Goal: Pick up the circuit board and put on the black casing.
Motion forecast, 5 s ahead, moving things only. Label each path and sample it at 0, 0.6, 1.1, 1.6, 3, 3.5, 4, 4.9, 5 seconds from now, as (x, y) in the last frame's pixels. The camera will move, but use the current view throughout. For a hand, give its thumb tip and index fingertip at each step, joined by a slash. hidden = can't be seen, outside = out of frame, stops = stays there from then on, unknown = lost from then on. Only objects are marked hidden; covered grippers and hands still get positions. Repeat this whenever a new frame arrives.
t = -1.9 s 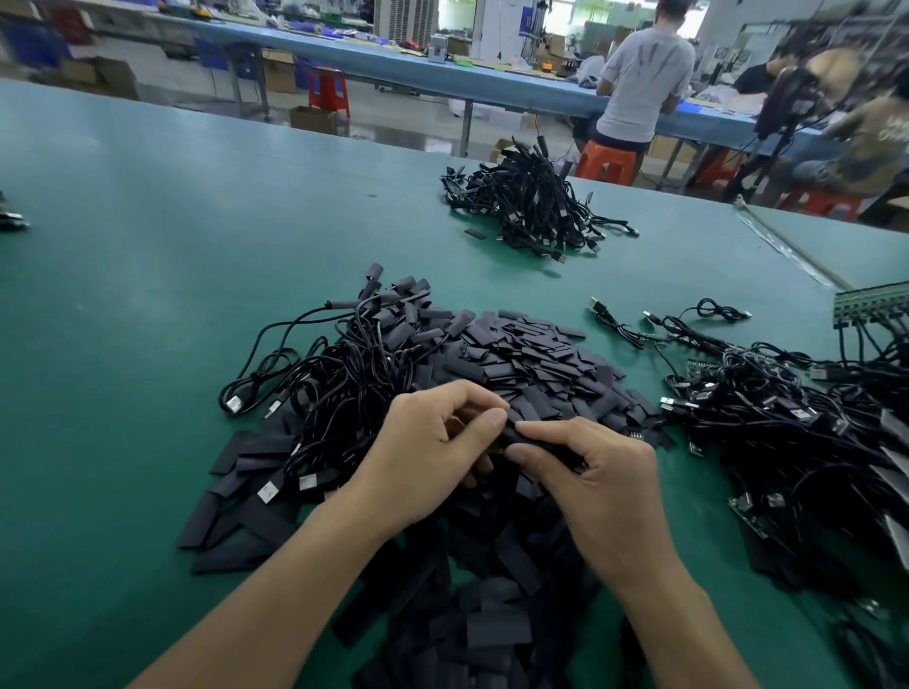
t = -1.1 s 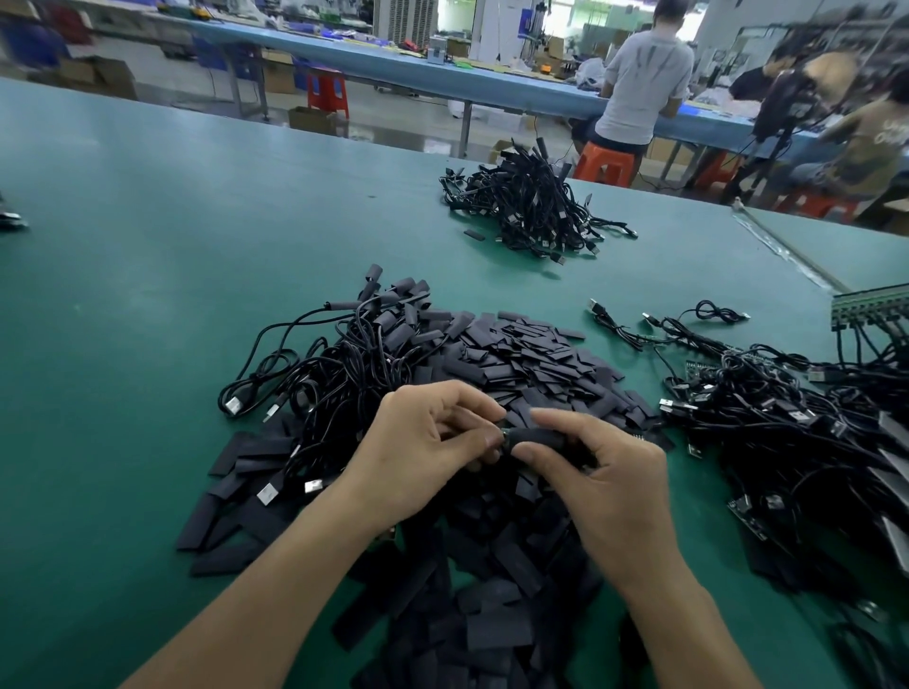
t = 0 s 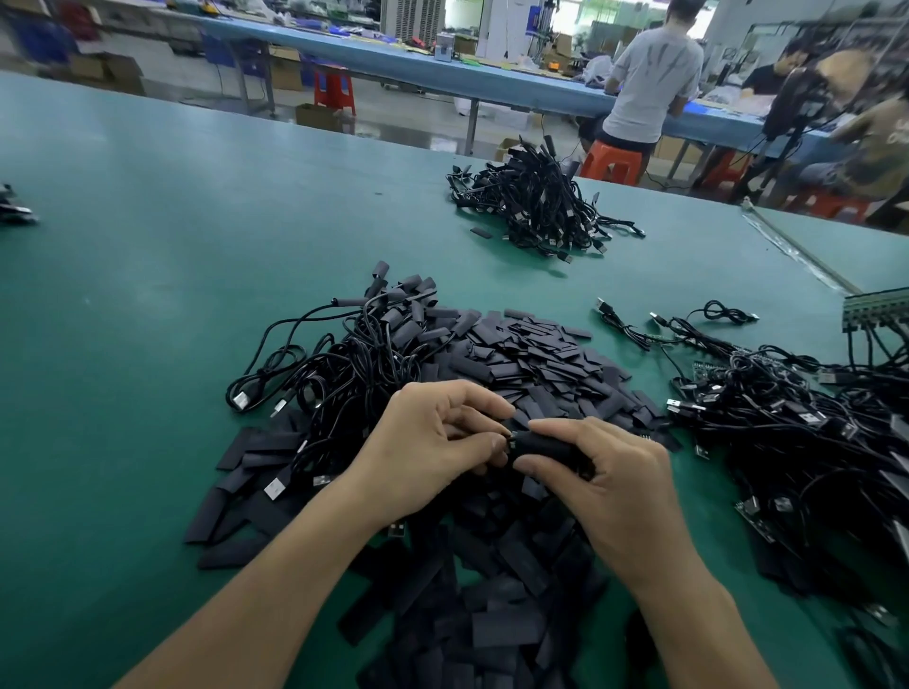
small circuit board with black USB cable: (508, 440) (510, 441) (505, 422) (494, 399) (443, 290) hidden hidden hidden hidden
black sleeve casing: (545, 449) (541, 453) (526, 418) (514, 397) (455, 292) hidden hidden hidden hidden
small circuit board with black USB cable: hidden hidden hidden hidden hidden (494, 362) (519, 411) (514, 392) (513, 390)
black sleeve casing: hidden hidden (522, 443) (531, 439) (538, 437) (558, 438) (548, 425) (535, 427) (536, 427)
left hand: (495, 440)/(509, 415) (500, 450)/(508, 427) (492, 432)/(496, 406) (481, 408)/(481, 389) (463, 306)/(487, 307) (482, 361)/(486, 354) (510, 410)/(521, 383) (504, 410)/(515, 405) (503, 410)/(515, 399)
right hand: (518, 461)/(528, 425) (517, 460)/(517, 434) (535, 431)/(547, 404) (558, 414)/(551, 410) (563, 422)/(564, 383) (526, 427)/(544, 390) (554, 420)/(558, 410) (508, 438)/(516, 403) (512, 437)/(518, 403)

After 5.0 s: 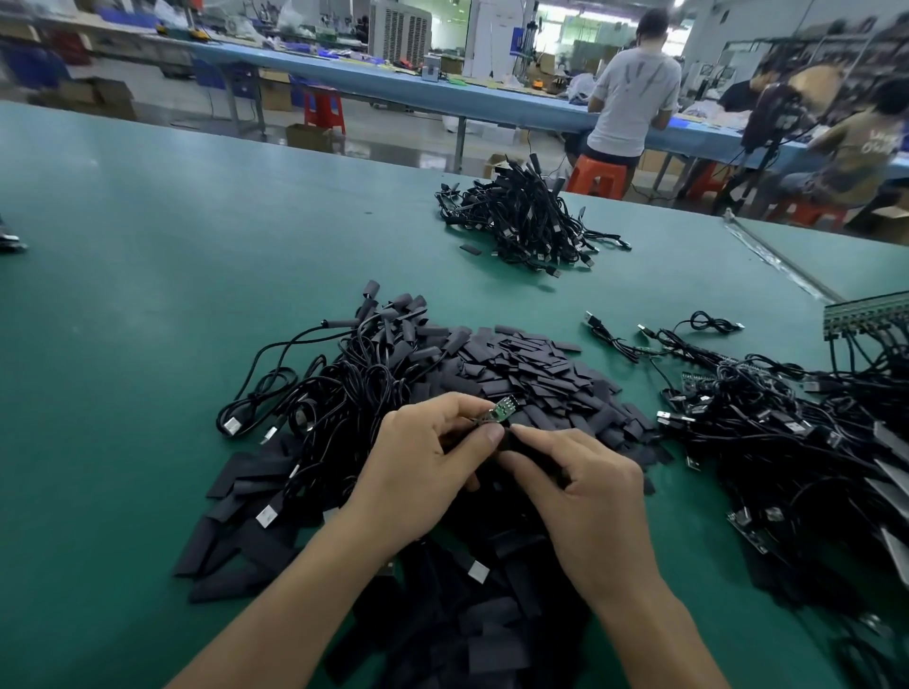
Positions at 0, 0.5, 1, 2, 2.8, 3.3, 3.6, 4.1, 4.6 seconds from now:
small circuit board with black USB cable: (503, 409) (502, 423) (506, 432) (506, 446) (495, 458) (496, 454) (491, 452) (488, 449) (492, 459)
black sleeve casing: (527, 446) (538, 440) (547, 444) (546, 454) (537, 467) (534, 460) (533, 460) (525, 449) (528, 460)
left hand: (494, 429)/(505, 418) (480, 426)/(502, 396) (484, 435)/(509, 411) (488, 446)/(511, 430) (492, 473)/(483, 456) (481, 456)/(484, 434) (474, 452)/(472, 429) (471, 446)/(470, 423) (474, 459)/(474, 433)
right hand: (503, 457)/(508, 422) (529, 456)/(530, 423) (533, 457)/(533, 429) (527, 470)/(526, 440) (516, 478)/(518, 449) (519, 470)/(518, 439) (512, 463)/(515, 437) (502, 472)/(514, 434) (505, 480)/(518, 446)

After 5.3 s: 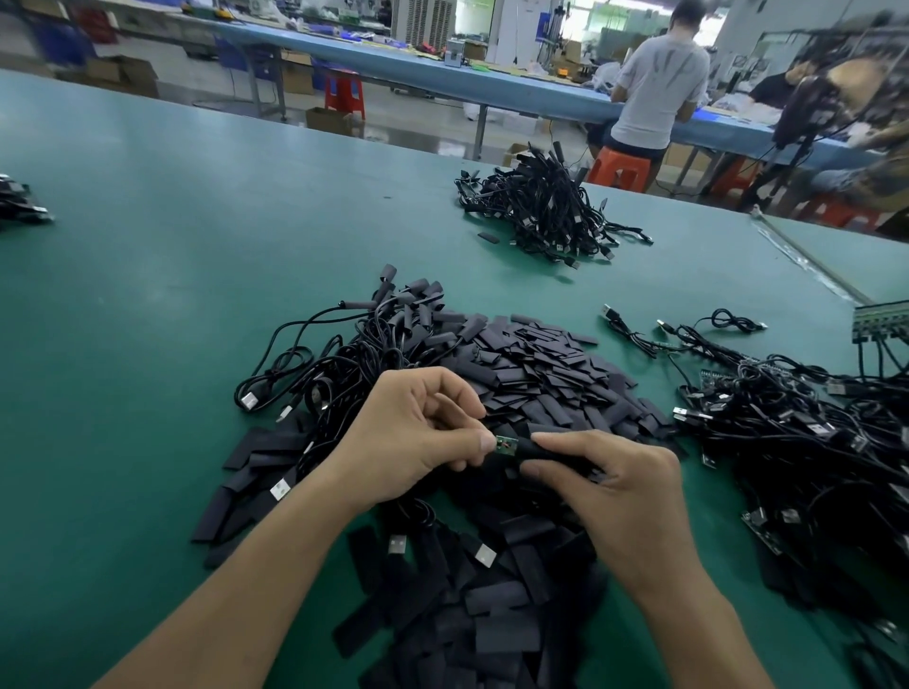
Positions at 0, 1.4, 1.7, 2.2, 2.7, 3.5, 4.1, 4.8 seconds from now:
left hand: (486, 446)/(475, 422) (492, 451)/(489, 439) (504, 453)/(503, 442) (497, 453)/(496, 440) (497, 457)/(500, 448) (496, 458)/(500, 446) (497, 451)/(500, 420) (498, 447)/(503, 444)
right hand: (522, 470)/(530, 434) (518, 480)/(519, 445) (517, 467)/(527, 435) (535, 469)/(541, 435) (529, 474)/(536, 439) (539, 470)/(549, 434) (537, 463)/(550, 431) (534, 459)/(542, 430)

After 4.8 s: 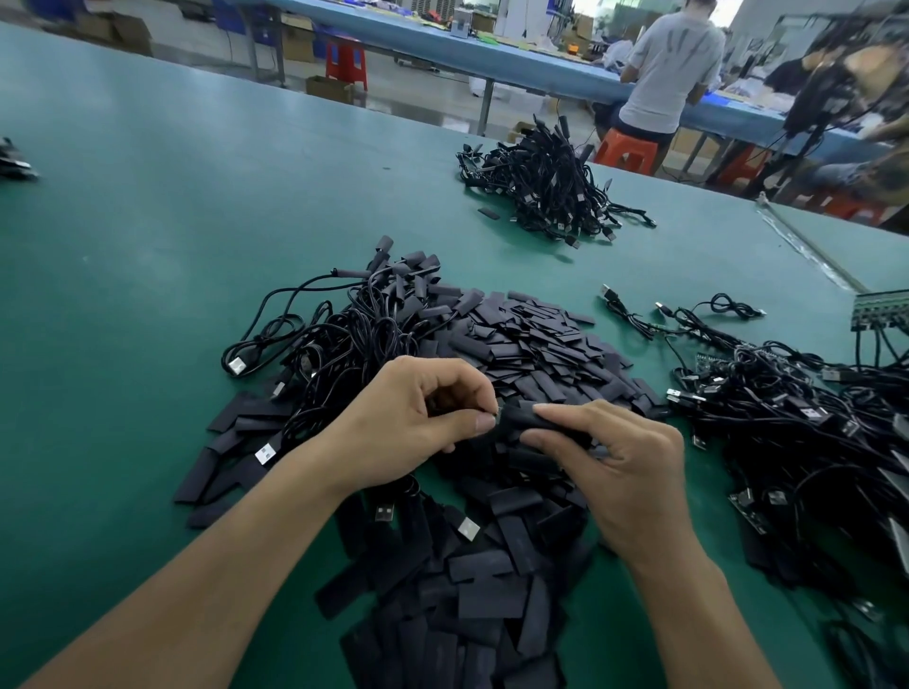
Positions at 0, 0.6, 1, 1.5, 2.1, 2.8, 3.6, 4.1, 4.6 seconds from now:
small circuit board with black USB cable: (497, 418) (495, 416) (497, 418) (494, 409) (485, 409) (486, 393) (408, 231) hidden hidden
black sleeve casing: (531, 420) (526, 420) (526, 419) (526, 416) (510, 415) (505, 389) (418, 227) hidden hidden
left hand: (490, 420)/(495, 417) (484, 414)/(494, 410) (488, 420)/(493, 413) (486, 416)/(483, 403) (475, 410)/(479, 399) (474, 399)/(468, 384) (401, 236)/(392, 228) (510, 341)/(502, 340) (529, 472)/(507, 402)
right hand: (526, 433)/(535, 404) (510, 433)/(522, 401) (513, 429)/(520, 401) (510, 421)/(516, 394) (500, 420)/(505, 391) (508, 409)/(530, 374) (519, 415)/(509, 428) (517, 414)/(509, 423) (715, 408)/(701, 392)

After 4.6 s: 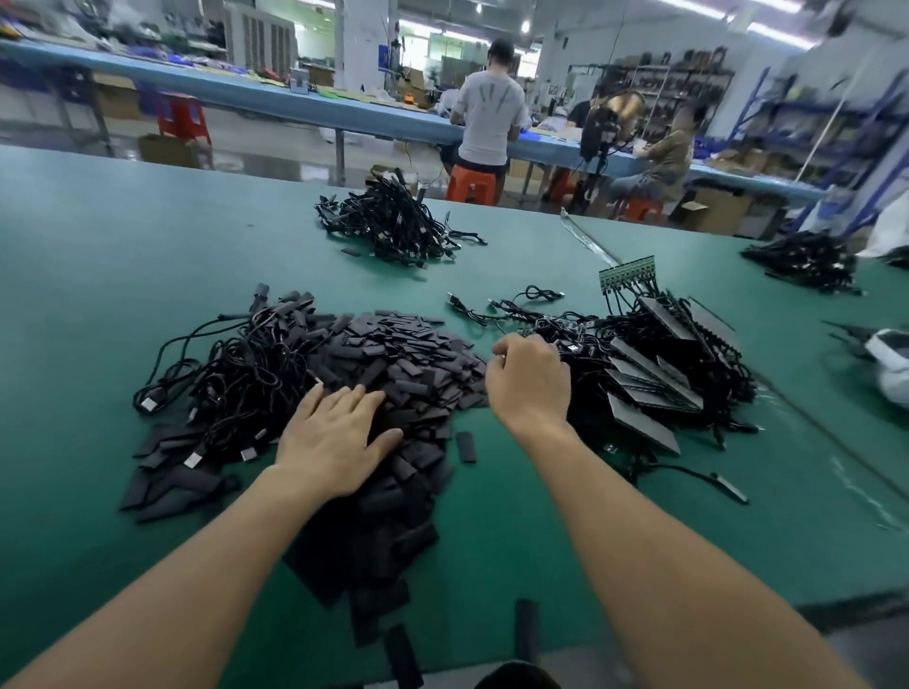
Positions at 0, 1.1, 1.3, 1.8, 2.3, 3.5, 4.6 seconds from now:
short circuit board panel with cables: hidden hidden hidden hidden (481, 403) (481, 403) (430, 400)
long circuit board panel with cables: hidden hidden hidden hidden hidden (519, 246) (513, 209)
left hand: (400, 425)/(380, 386) (399, 427)/(384, 384) (400, 426)/(385, 382) (399, 425)/(384, 381) (397, 424)/(383, 380) (398, 429)/(384, 381) (424, 408)/(429, 389)
right hand: (502, 352)/(497, 346) (625, 349)/(666, 328) (625, 342)/(622, 335) (553, 352)/(535, 320) (580, 364)/(572, 324) (527, 261)/(509, 236) (546, 211)/(530, 188)

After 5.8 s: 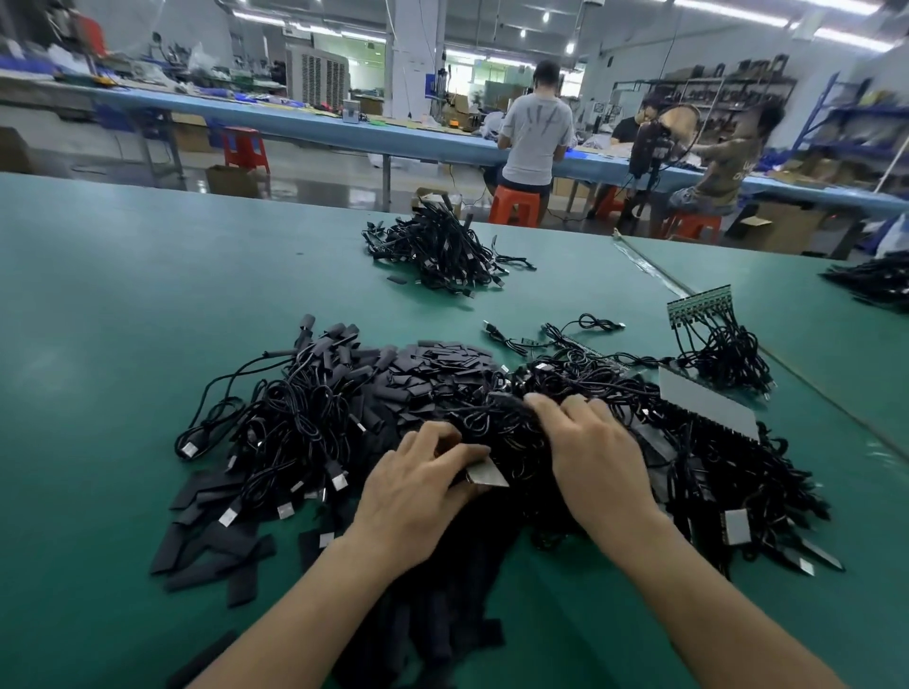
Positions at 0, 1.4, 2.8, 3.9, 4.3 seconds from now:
short circuit board panel with cables: (486, 473) (414, 355) (467, 397) (491, 440) (491, 440)
small circuit board with black USB cable: hidden hidden (398, 396) (357, 373) (350, 379)
left hand: (485, 477)/(487, 438) (422, 380)/(425, 363) (415, 402)/(413, 409) (356, 382)/(367, 381) (342, 392)/(361, 375)
right hand: (567, 438)/(538, 391) (506, 385)/(494, 327) (441, 389)/(437, 391) (383, 454)/(381, 421) (406, 449)/(403, 442)

